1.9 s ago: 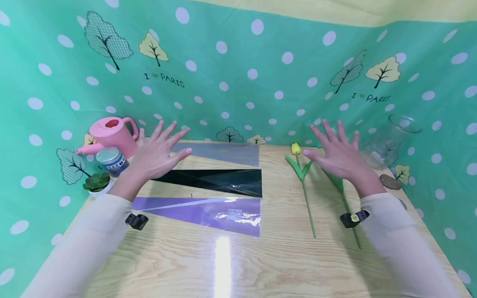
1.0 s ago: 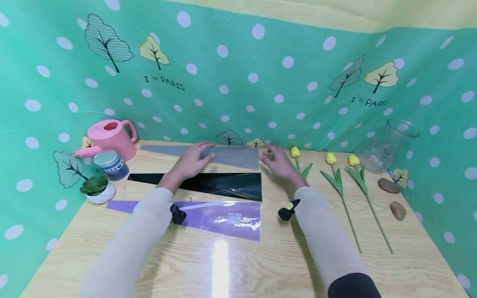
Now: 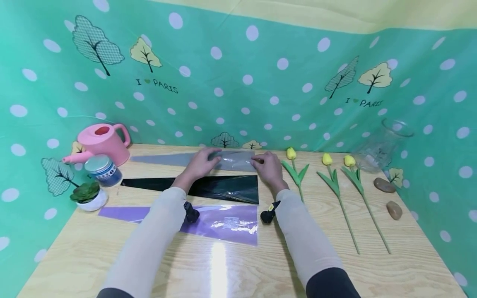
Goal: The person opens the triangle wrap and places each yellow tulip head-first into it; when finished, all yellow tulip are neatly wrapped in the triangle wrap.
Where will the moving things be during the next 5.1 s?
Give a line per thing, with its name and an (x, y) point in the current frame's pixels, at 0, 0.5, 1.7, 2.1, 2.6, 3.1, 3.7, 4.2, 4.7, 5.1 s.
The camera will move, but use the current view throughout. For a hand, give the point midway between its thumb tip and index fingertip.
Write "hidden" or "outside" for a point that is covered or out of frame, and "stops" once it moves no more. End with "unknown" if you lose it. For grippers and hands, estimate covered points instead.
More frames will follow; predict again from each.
yellow tulip: (298, 185) (298, 185) (298, 185) (298, 185) (298, 185) (301, 183) (318, 156) (310, 151) (287, 155) (278, 160)
left hand: (218, 153) (228, 158) stops
right hand: (248, 160) (249, 161) (254, 151) (294, 170) (301, 195) (302, 193) (308, 161) (297, 152) (273, 156) (264, 159)

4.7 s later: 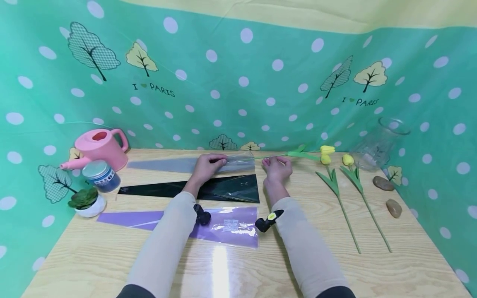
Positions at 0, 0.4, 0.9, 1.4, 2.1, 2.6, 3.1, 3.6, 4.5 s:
yellow tulip: (285, 156) (276, 161) (273, 164) (275, 163) (271, 162) (261, 161) (253, 161) (243, 163) (243, 167)
right hand: (271, 157) (262, 160) (281, 158) (294, 161) (294, 158) (285, 157) (274, 159) (263, 159) (277, 151)

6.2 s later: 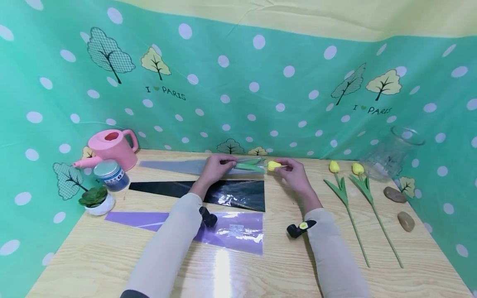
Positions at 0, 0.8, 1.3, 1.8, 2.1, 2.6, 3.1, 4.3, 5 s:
black triangle flower wrap: (209, 192) (209, 192) (209, 192) (209, 192) (209, 192) (204, 193) (197, 195) stops
yellow tulip: (236, 166) (222, 167) (217, 167) stops
left hand: (234, 162) (235, 163) (235, 162) (234, 160) (231, 168) (229, 187) stops
right hand: (274, 165) (261, 168) (259, 165) (269, 173) (263, 188) (259, 196) (259, 196) (257, 186) (312, 188)

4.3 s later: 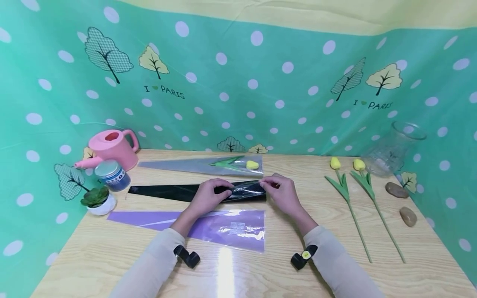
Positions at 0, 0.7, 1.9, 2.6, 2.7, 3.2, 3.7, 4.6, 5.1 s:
yellow tulip: (348, 201) (348, 201) (352, 198) (338, 171) (339, 171) (334, 173) (306, 177) (289, 187) (288, 188)
right hand: (258, 184) (312, 185) (351, 208) (333, 181) (332, 179) (324, 176) (295, 179) (280, 186) (307, 178)

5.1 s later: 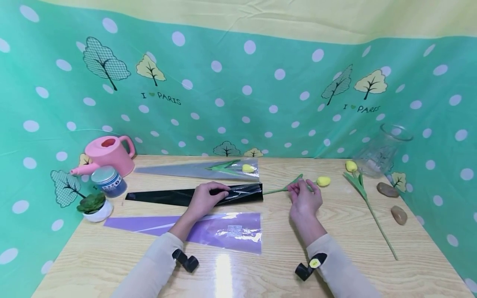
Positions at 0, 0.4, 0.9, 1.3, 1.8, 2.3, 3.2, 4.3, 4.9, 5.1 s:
yellow tulip: (283, 190) (283, 189) (280, 189) (278, 189) (271, 187) (262, 187) (246, 192) stops
right hand: (302, 179) (310, 182) (303, 179) (299, 179) (298, 177) (288, 179) (272, 186) (293, 185) (286, 195) (286, 194)

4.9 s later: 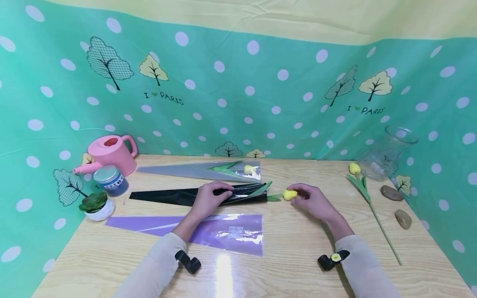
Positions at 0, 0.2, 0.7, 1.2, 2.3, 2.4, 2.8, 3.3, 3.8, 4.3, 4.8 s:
yellow tulip: (248, 196) (248, 196) (243, 196) (232, 197) (224, 196) (222, 195) (214, 194) (210, 194) stops
left hand: (230, 192) (230, 192) (231, 193) (231, 192) (231, 192) (231, 191) (229, 190) (226, 189) (224, 189) (227, 216) (232, 223)
right hand: (288, 196) (288, 195) (287, 188) (275, 192) (266, 192) (264, 192) (257, 192) (264, 189) (259, 221) (255, 230) (258, 227)

